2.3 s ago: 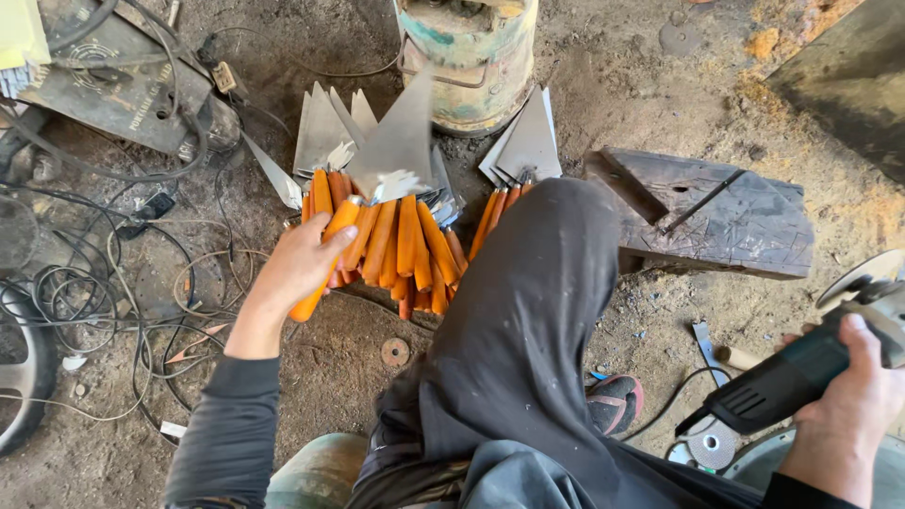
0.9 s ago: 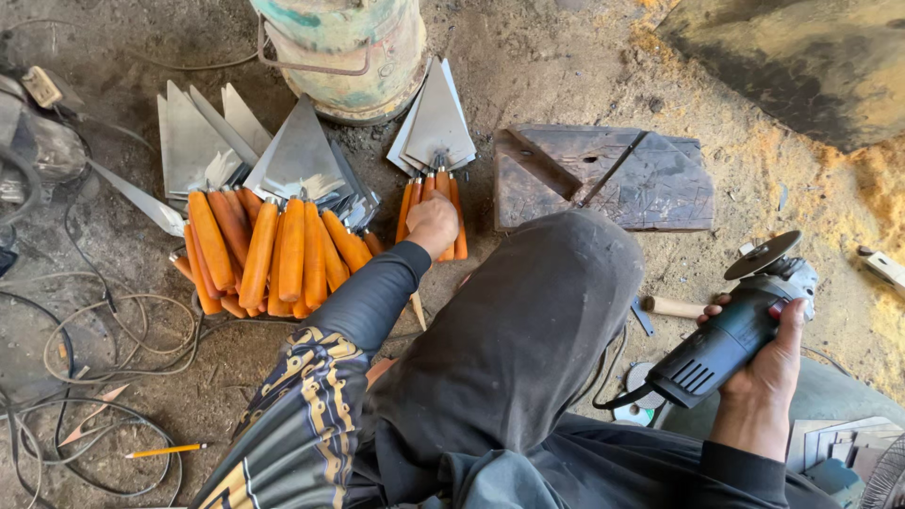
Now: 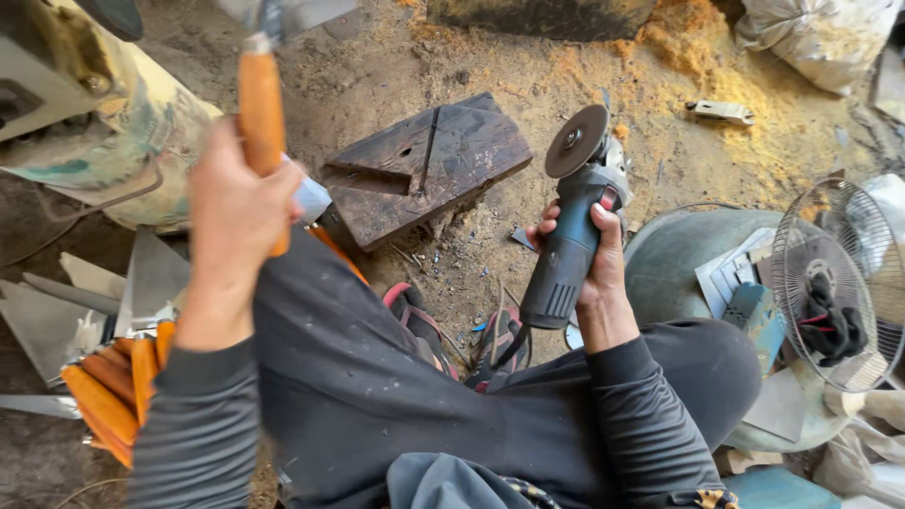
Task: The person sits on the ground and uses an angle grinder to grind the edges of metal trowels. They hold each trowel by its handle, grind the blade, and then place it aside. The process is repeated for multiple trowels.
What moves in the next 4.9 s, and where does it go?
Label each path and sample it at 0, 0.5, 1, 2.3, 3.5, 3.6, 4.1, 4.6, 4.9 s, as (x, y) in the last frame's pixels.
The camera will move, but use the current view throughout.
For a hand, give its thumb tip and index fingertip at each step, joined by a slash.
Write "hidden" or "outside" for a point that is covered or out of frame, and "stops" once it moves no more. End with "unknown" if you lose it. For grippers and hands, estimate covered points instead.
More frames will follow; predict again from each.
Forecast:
angle grinder: (577, 219) (545, 203) (491, 210) (493, 188) (494, 203) (501, 200) (492, 209) (496, 190) (493, 196)
metal trowel with orange handle: (259, 40) (440, 184) stops
left hand: (289, 167)/(259, 140) (459, 247)/(443, 243) (463, 248)/(448, 245) stops
right hand: (596, 205)/(558, 198) (537, 209)/(534, 199) (481, 230)/(508, 207) (478, 208)/(509, 186) (481, 225)/(512, 202) (484, 223)/(517, 200) (481, 227)/(513, 203) (481, 211)/(513, 190) (483, 218)/(515, 196)

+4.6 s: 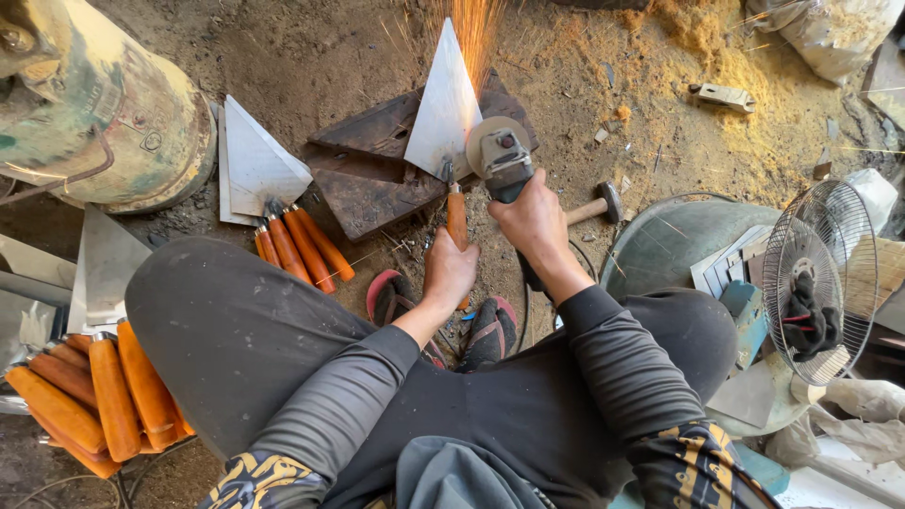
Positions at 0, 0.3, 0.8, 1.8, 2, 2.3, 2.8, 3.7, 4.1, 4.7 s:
angle grinder: (511, 184) (505, 190) (519, 193) (498, 187) (495, 193) (494, 192) (495, 199) (504, 180) (499, 188) (528, 199)
right hand: (494, 207)/(528, 184) (494, 213)/(528, 190) (504, 213)/(537, 193) (486, 210)/(521, 188) (482, 212)/(517, 188) (478, 209)/(515, 185) (481, 216)/(515, 193) (489, 202)/(522, 180) (492, 206)/(527, 183) (514, 213)/(546, 195)

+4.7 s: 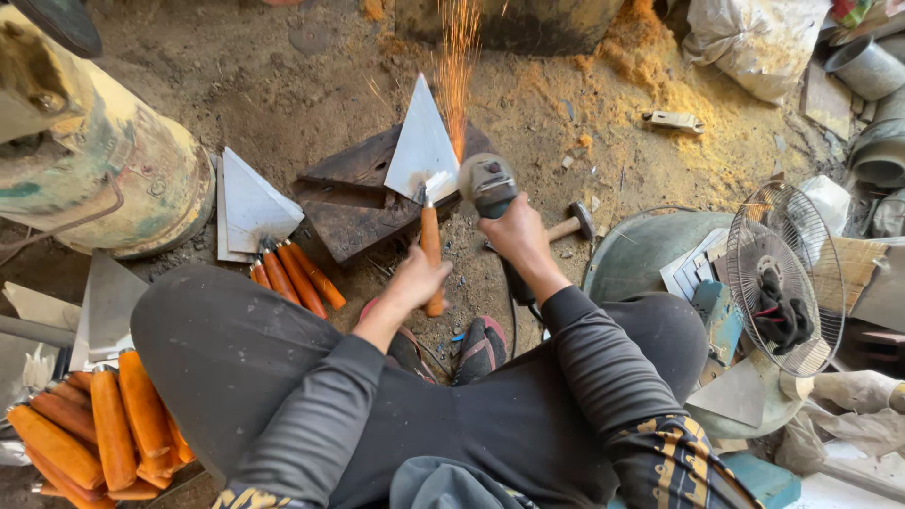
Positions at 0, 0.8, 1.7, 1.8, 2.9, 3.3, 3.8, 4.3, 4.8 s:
angle grinder: (499, 209) (537, 207) (462, 218) (461, 217) (454, 192) (461, 203) (458, 189) (464, 194) (468, 198)
metal trowel with orange handle: (427, 198) (369, 165) (411, 181) (410, 180) (412, 174) stops
left hand: (450, 260)/(426, 251) (240, 135)/(245, 139) (333, 96)/(328, 104) (337, 92)/(334, 101) (372, 69)/(369, 79) (370, 71)/(367, 79) (366, 72)/(363, 80) stops
right hand: (487, 223)/(516, 206) (513, 218)/(544, 200) (453, 239)/(483, 215) (451, 238)/(482, 215) (446, 212)/(473, 186) (454, 227)/(482, 199) (450, 210)/(478, 186) (453, 219)/(480, 194) (456, 224)/(485, 199)

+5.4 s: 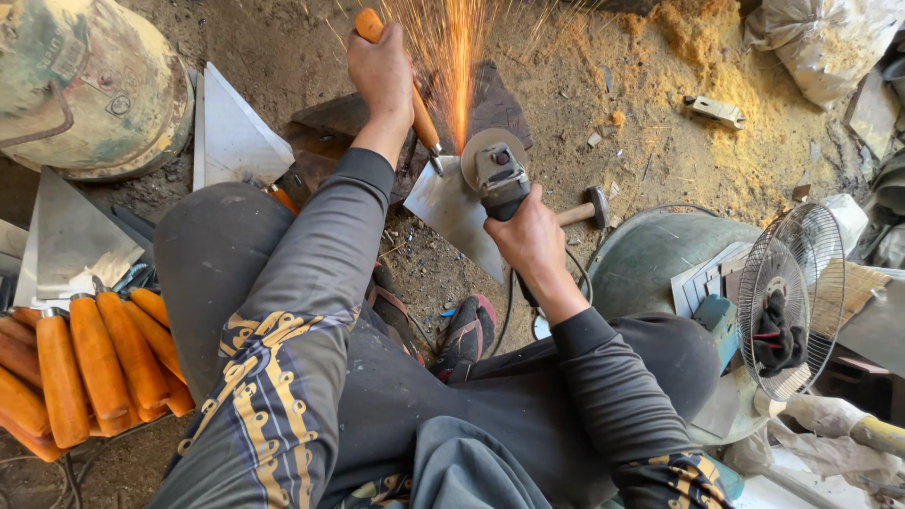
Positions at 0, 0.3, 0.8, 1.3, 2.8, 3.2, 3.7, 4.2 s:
angle grinder: (506, 198) (488, 202) (484, 187) (483, 187) (492, 187) (494, 191) (559, 174) (499, 217)
metal trowel with orange handle: (436, 154) (437, 157) (433, 156) (433, 155) (430, 155) (434, 157) (433, 173) (431, 171)
left hand: (395, 28)/(387, 36) (397, 27)/(390, 37) (398, 30)/(391, 35) (397, 29)/(392, 38) (371, 32)/(367, 43) (366, 40)/(362, 51) (367, 135)/(329, 139) (451, 230)/(430, 229)
right hand: (486, 227)/(521, 203) (475, 228)/(510, 202) (468, 209)/(503, 184) (471, 210)/(506, 184) (477, 204)/(514, 183) (486, 208)/(522, 188) (537, 187)/(573, 172) (485, 234)/(520, 212)

